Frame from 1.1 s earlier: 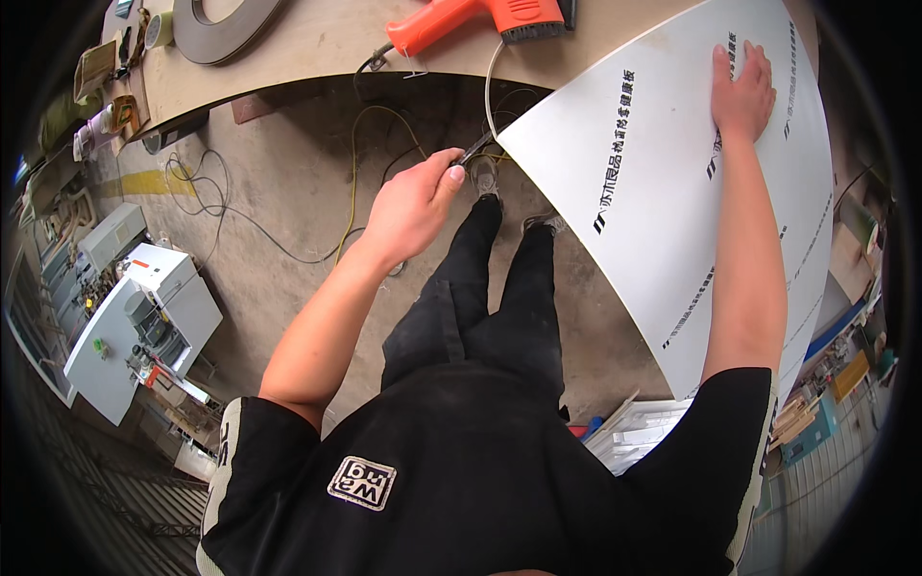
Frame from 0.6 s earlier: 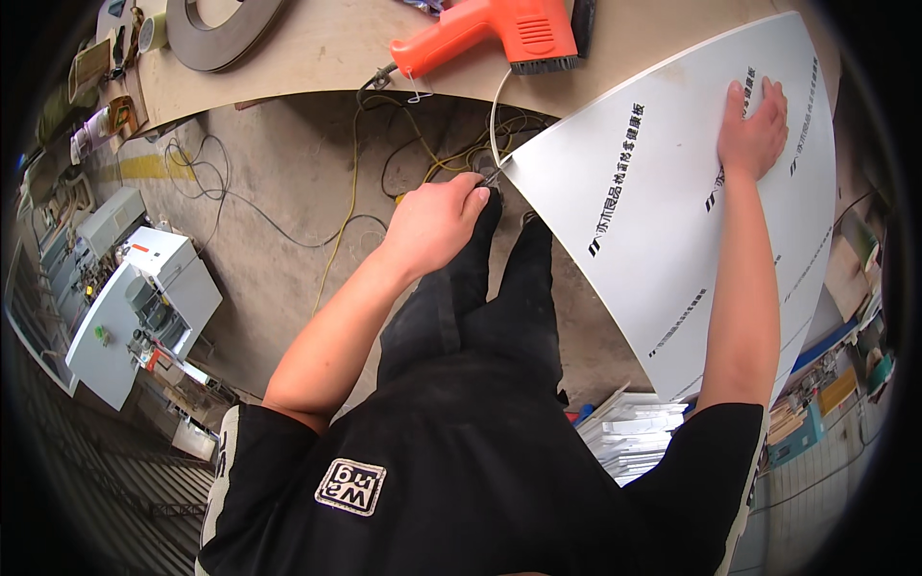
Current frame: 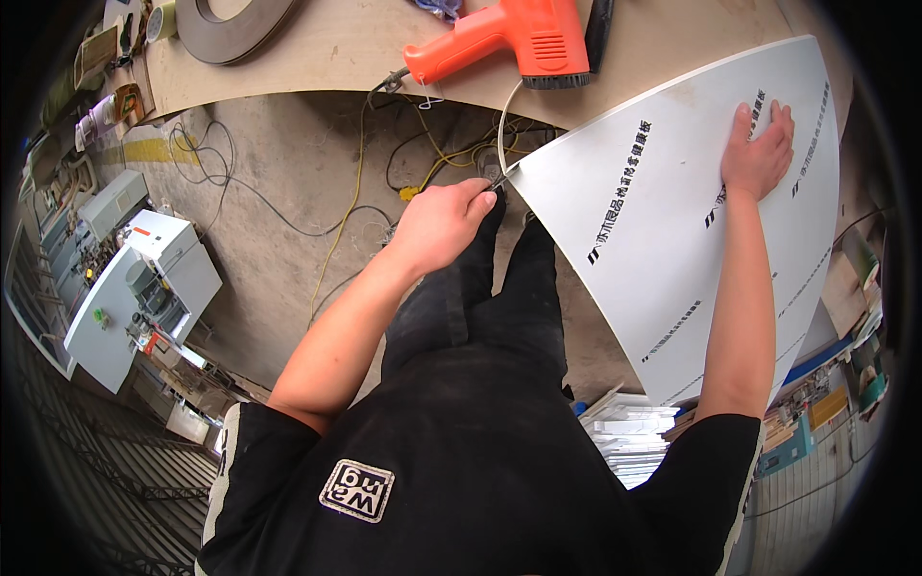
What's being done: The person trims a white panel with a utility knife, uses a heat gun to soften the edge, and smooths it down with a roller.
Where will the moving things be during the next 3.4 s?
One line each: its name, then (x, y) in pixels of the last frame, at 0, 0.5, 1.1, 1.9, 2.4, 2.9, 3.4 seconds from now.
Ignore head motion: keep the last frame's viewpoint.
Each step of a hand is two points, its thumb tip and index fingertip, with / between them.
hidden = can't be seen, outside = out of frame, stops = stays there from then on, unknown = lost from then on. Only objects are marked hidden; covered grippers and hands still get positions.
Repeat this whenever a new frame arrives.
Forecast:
black utility knife: (494, 183) (468, 181) (490, 182) (483, 167) (483, 167) (483, 168) (487, 173)
left hand: (494, 198)/(485, 189) (471, 187)/(463, 191) (516, 167)/(512, 186) (488, 176)/(462, 185) (486, 179)/(458, 178) (488, 183)/(458, 179) (494, 190)/(466, 185)
right hand: (740, 105)/(776, 100) (741, 104)/(776, 100) (749, 109)/(780, 104) (750, 108)/(785, 100) (706, 205)/(762, 171) (704, 205)/(761, 171) unknown

